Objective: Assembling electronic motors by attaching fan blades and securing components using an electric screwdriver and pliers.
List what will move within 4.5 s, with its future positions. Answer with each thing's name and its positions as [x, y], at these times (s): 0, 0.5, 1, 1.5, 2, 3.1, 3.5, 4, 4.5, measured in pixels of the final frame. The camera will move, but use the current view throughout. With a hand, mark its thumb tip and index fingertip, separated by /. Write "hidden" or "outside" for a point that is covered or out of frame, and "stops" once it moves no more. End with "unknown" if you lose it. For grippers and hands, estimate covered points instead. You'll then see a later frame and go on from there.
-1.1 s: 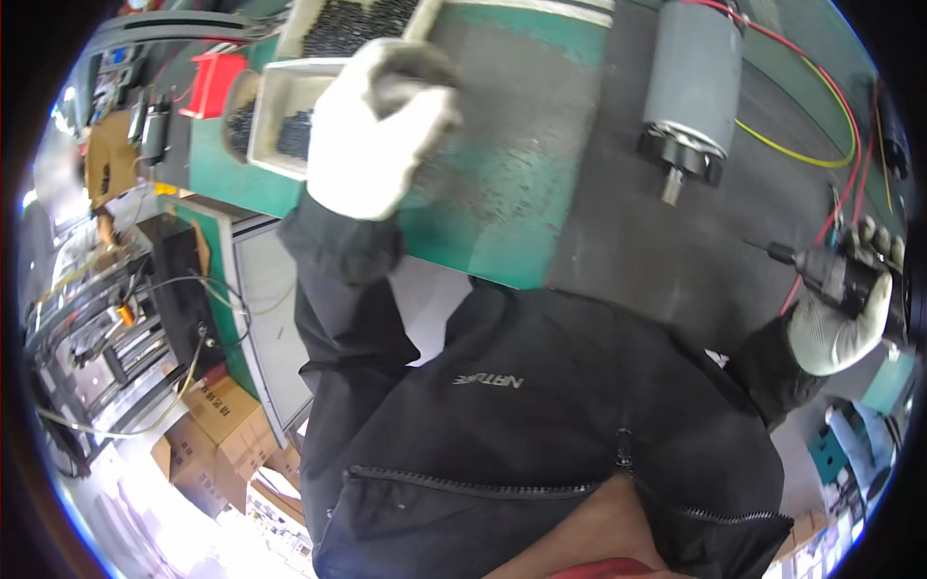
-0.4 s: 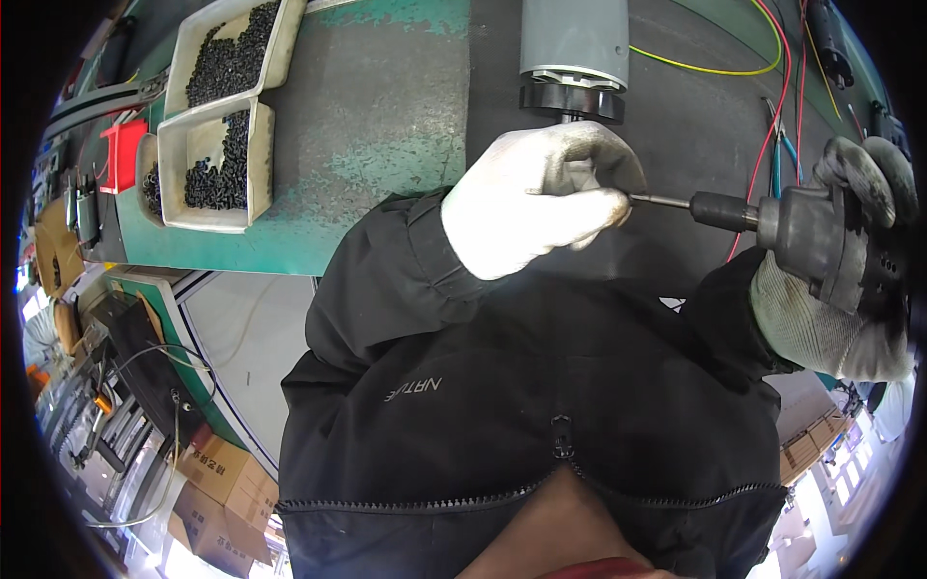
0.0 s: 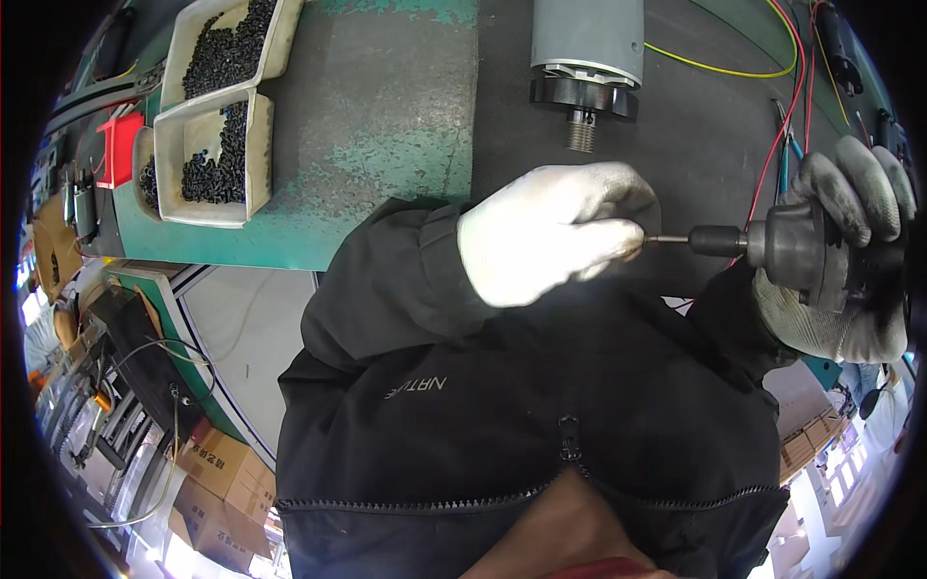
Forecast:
black electric screwdriver: [823, 255] [741, 142] [739, 164] hidden hidden hidden hidden hidden hidden
left hand: [633, 231]/[640, 221] [564, 125]/[600, 127] [575, 125]/[602, 141] [553, 145]/[574, 127] [386, 236]/[391, 198] [147, 156]/[145, 155] [144, 157]/[140, 158] [138, 168]/[139, 164] [149, 152]/[147, 144]

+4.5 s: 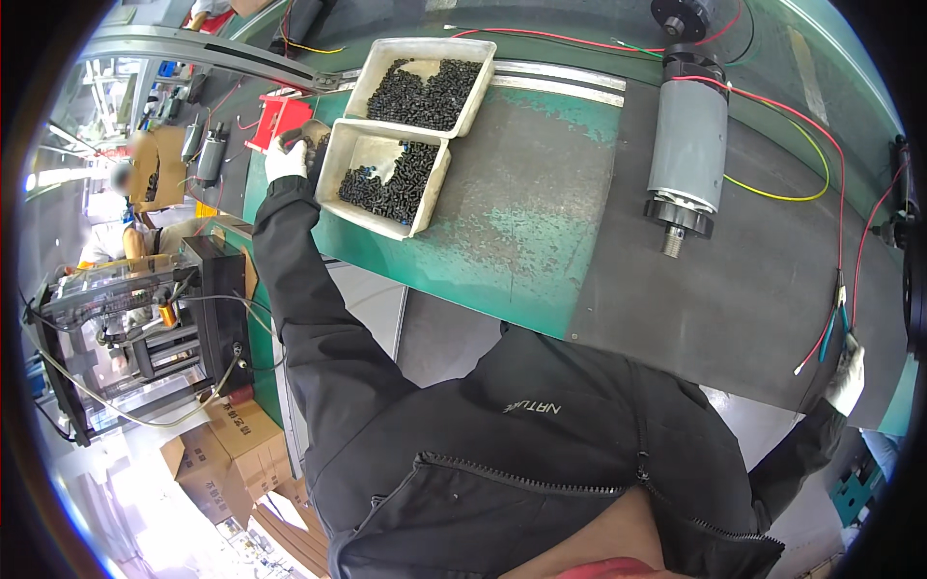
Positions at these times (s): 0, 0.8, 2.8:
blue-handled pliers: [837, 317] [872, 365] hidden
left hand: [302, 143]/[301, 136] [292, 141]/[295, 141] [682, 244]/[685, 225]
right hand: [856, 350]/[850, 336] [881, 366]/[884, 341] unknown

